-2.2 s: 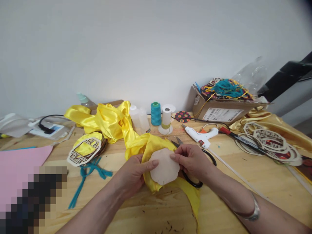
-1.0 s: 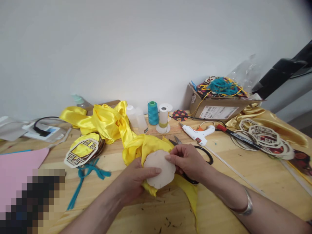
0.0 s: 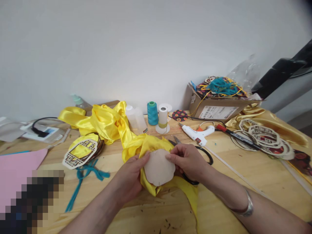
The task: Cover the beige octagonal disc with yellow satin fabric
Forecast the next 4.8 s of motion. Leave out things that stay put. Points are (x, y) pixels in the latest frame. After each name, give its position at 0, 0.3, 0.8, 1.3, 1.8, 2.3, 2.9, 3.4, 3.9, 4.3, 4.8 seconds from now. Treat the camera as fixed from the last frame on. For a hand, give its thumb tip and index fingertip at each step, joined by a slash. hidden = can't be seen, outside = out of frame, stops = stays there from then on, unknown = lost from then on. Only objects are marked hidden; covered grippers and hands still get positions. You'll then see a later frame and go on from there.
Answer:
beige octagonal disc: (159, 168) (160, 167) (160, 168) (160, 169) (160, 168) (158, 165) (158, 163) (158, 163) (157, 163) (156, 160) (155, 160)
left hand: (154, 153)/(159, 151) (151, 151)/(157, 147) (159, 162)/(162, 152) (157, 163)/(161, 154) (160, 171)/(163, 156) (159, 166)/(161, 154) (160, 165)/(163, 154) (160, 166)/(162, 153) (160, 165)/(160, 151) (157, 161)/(158, 149) (158, 161)/(159, 151)
right hand: (167, 155)/(170, 159) (167, 156)/(171, 159) (167, 156)/(171, 160) (166, 157)/(171, 160) (166, 156)/(171, 160) (166, 151)/(171, 162) (166, 158)/(172, 165) stops

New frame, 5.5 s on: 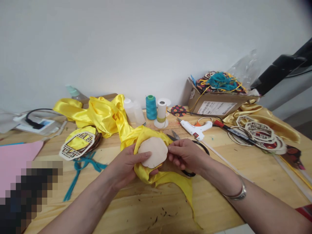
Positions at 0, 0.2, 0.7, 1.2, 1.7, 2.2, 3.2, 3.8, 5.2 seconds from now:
left hand: (154, 153)/(157, 144) (154, 154)/(156, 144) (155, 152)/(158, 143) (154, 153)/(159, 146) (155, 153)/(159, 146) (155, 153)/(158, 144) (155, 153)/(157, 142) (153, 151)/(155, 140) (152, 151)/(153, 139)
right hand: (165, 148)/(170, 155) (165, 145)/(168, 157) (163, 148)/(169, 155) (168, 153)/(171, 156) (169, 153)/(172, 154) (167, 150)/(169, 149) (163, 148)/(169, 154) (168, 145)/(167, 141) (169, 142)/(169, 152)

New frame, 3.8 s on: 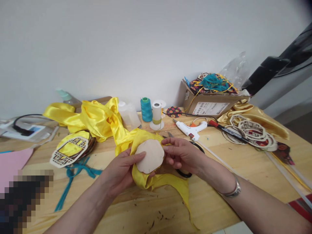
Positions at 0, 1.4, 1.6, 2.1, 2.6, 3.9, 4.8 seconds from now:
beige octagonal disc: (150, 156) (149, 155) (150, 156) (150, 157) (150, 156) (151, 160) (151, 164)
left hand: (148, 154)/(150, 143) (148, 154)/(148, 142) (148, 154)/(150, 143) (148, 155)/(151, 143) (149, 154)/(151, 143) (150, 159)/(154, 149) (151, 163)/(155, 149)
right hand: (162, 147)/(163, 143) (164, 144)/(165, 155) (163, 138)/(160, 158) (161, 146)/(162, 153) (161, 146)/(163, 154) (158, 155)/(168, 156) (159, 158)/(167, 158)

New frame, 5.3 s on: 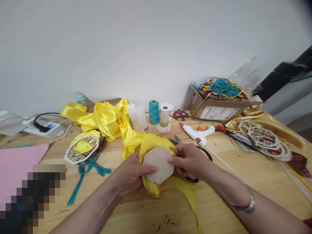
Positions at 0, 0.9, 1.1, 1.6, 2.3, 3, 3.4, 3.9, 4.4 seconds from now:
beige octagonal disc: (158, 165) (153, 160) (152, 156) (150, 153) (148, 151) (150, 153) stops
yellow satin fabric: (135, 143) (132, 142) (132, 139) (131, 138) (129, 135) stops
black-handled scissors: (190, 155) (190, 155) (187, 155) (194, 159) (181, 186) (179, 181) (177, 179) (177, 178) (181, 179)
left hand: (160, 168)/(165, 152) (155, 161)/(158, 150) (153, 159)/(153, 141) (150, 154)/(147, 137) (147, 152)/(146, 136) (152, 154)/(152, 138) (152, 155)/(151, 139) (152, 154)/(151, 139) (152, 154)/(154, 140)
right hand: (167, 160)/(175, 162) (186, 154)/(185, 156) (198, 168)/(196, 160) (204, 171)/(199, 154) (169, 188)/(177, 201) (166, 178)/(171, 193) (168, 175)/(170, 191) (170, 177)/(170, 192) unknown

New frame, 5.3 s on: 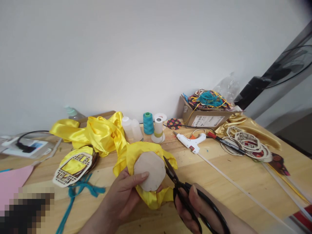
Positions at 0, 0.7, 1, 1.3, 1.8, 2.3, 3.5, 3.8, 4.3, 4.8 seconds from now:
beige octagonal disc: (150, 171) (152, 174) (153, 175) (153, 176) (153, 175) (153, 174) (152, 175) (152, 177) (150, 176) (150, 174)
black-handled scissors: (186, 194) (191, 194) (193, 195) (194, 196) (193, 196) (193, 196) (186, 193) (184, 193) (187, 194) (187, 196)
left hand: (151, 171)/(150, 155) (154, 175)/(155, 158) (154, 175)/(155, 157) (154, 177)/(155, 157) (155, 176)/(155, 156) (153, 175)/(154, 156) (155, 174)/(153, 157) (154, 177)/(153, 159) (152, 177)/(149, 159) (152, 175)/(149, 157)
right hand: (191, 187)/(178, 212) (194, 192)/(186, 215) (193, 194)/(188, 214) (195, 194)/(191, 216) (196, 191)/(188, 216) (197, 192)/(187, 216) (188, 191)/(177, 206) (188, 193)/(174, 205) (190, 196)/(180, 210) (189, 199)/(177, 211)

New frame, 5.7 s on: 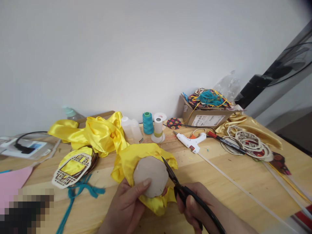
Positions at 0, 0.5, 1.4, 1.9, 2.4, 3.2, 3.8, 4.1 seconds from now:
beige octagonal disc: (151, 177) (151, 177) (152, 178) (154, 180) (155, 181) stops
black-handled scissors: (187, 196) (189, 196) (199, 196) (200, 191) (200, 189) (196, 189) (195, 188) (197, 191)
left hand: (153, 177)/(150, 160) (152, 177)/(150, 159) (152, 178)/(150, 160) (155, 180)/(154, 163) (156, 181)/(154, 161) (157, 182)/(156, 164) stops
right hand: (186, 199)/(180, 212) (189, 201)/(184, 216) (202, 196)/(195, 213) (196, 194)/(196, 206) (199, 191)/(196, 206) (189, 194)/(199, 205) (189, 194)/(198, 203) (194, 199)/(201, 207)

